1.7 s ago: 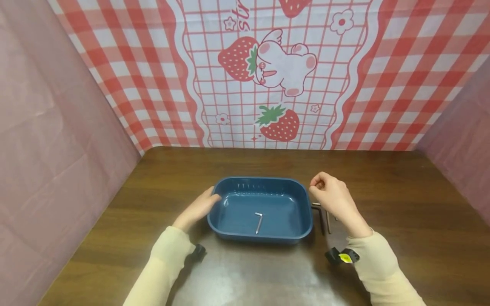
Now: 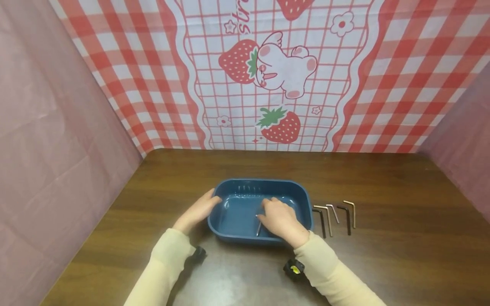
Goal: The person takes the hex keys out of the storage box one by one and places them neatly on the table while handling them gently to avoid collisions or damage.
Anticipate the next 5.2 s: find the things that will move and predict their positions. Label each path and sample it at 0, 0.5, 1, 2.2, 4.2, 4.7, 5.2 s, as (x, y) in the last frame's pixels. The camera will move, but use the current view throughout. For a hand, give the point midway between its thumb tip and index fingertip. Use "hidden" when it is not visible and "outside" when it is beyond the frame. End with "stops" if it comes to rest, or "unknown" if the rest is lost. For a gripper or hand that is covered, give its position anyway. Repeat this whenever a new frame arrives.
small silver hex key: (259, 226) (259, 225) (262, 220) (275, 202) hidden hidden (363, 211)
right hand: (264, 212) (264, 217) (271, 219) (283, 203) unknown

